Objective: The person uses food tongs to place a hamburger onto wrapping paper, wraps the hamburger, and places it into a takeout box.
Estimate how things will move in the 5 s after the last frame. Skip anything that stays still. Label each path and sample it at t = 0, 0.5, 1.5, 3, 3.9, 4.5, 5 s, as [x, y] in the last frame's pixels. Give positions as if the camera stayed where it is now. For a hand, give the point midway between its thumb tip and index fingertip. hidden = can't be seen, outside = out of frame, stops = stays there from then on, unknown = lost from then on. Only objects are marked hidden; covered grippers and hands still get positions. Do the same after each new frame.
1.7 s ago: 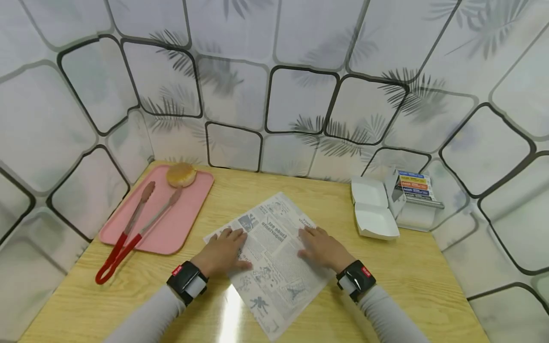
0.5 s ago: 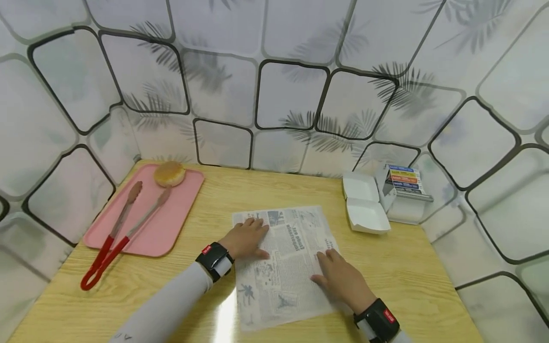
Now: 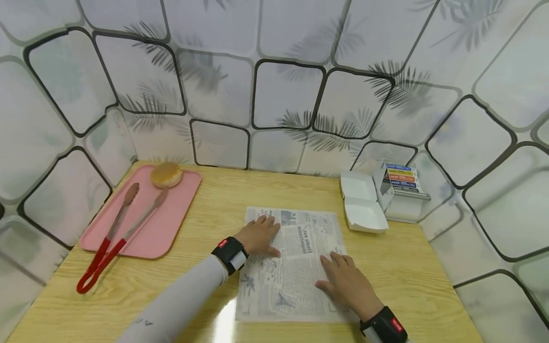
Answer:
pink plastic tray: [143, 210] [143, 210] [143, 208] [186, 205] stops
red-handled metal tongs: [117, 240] [117, 240] [117, 240] [117, 240] [117, 240] [166, 226] [163, 227]
left hand: [280, 239] [271, 231] [183, 219] [219, 219] [198, 225] [162, 237] [159, 239]

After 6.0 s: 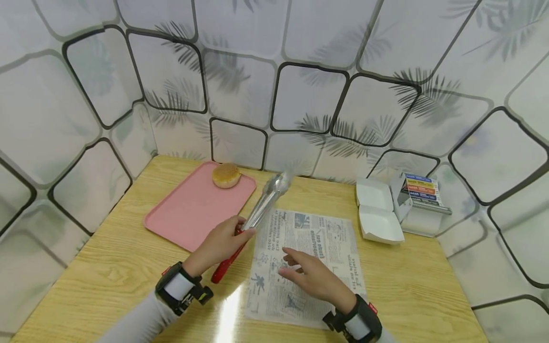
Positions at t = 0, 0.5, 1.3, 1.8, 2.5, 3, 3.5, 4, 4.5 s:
red-handled metal tongs: [253, 221] [285, 227] [286, 223] [303, 216] [292, 204] [266, 193] [256, 189] [252, 187] [250, 187]
left hand: [251, 226] [285, 230] [287, 231] [228, 235] [213, 251] stops
right hand: [281, 257] [277, 247] [290, 244] [310, 229] [304, 214] [282, 206] [271, 200] [267, 195] [264, 195]

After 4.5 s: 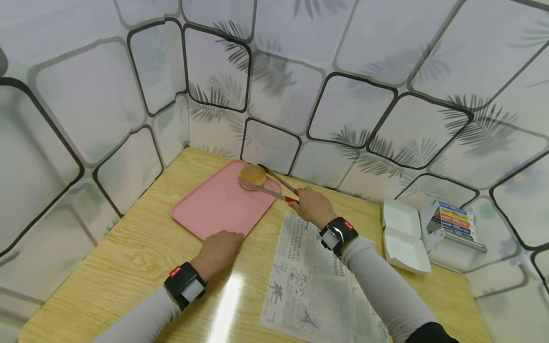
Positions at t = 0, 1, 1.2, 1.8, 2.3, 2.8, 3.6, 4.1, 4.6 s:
red-handled metal tongs: [280, 191] [327, 218] [350, 241] [375, 297] [373, 307] [372, 309] [375, 287] [339, 222] [285, 197]
hamburger: [252, 175] [289, 189] [308, 207] [324, 252] [322, 265] [321, 266] [320, 271] stops
right hand: [293, 201] [344, 233] [366, 257] [392, 317] [389, 328] [389, 330] [391, 305] [357, 236] [307, 205]

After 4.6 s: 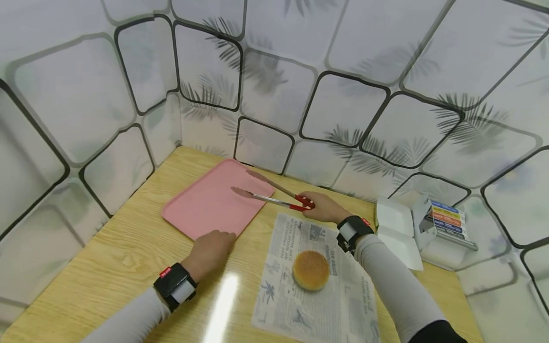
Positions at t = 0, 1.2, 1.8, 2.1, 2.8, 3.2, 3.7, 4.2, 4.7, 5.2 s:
newsprint-patterned wrapping paper: [317, 299] [317, 299] [317, 299] [317, 299] [317, 299] [317, 299] [326, 301] [306, 297] [300, 296] [300, 296]
red-handled metal tongs: [276, 196] [254, 187] stops
left hand: [229, 247] [227, 249] [229, 248] [230, 248] [248, 252] [279, 291] [270, 284] [256, 260] [281, 226] [297, 219]
right hand: [300, 204] [283, 193] [301, 195] [320, 210] [346, 251] [345, 257] [344, 263] [340, 290] [338, 296] [338, 294]

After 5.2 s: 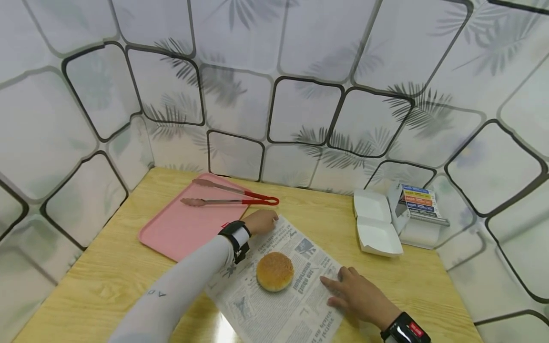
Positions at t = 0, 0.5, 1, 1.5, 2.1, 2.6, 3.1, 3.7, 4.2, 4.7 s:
left hand: [275, 222] [277, 220] [279, 227] [276, 263] [273, 278] [278, 284] stops
right hand: [322, 290] [322, 290] [322, 290] [322, 290] [322, 290] [323, 293] outside outside outside outside

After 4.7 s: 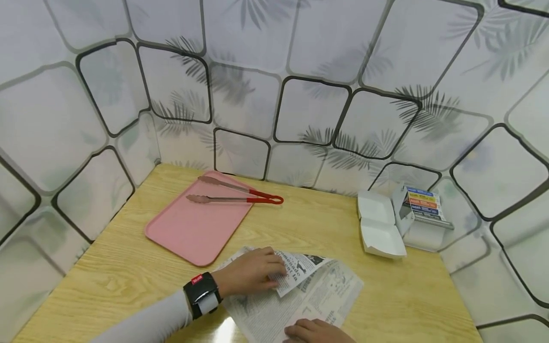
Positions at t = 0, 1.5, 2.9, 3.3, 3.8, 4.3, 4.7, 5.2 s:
newsprint-patterned wrapping paper: [292, 299] [281, 270] [280, 276] [279, 274] [280, 276] [282, 277] stops
left hand: [284, 281] [276, 248] [276, 272] [274, 273] stops
right hand: outside [303, 256] [283, 256] [279, 270] [281, 272] [291, 272] [297, 277] [298, 279]

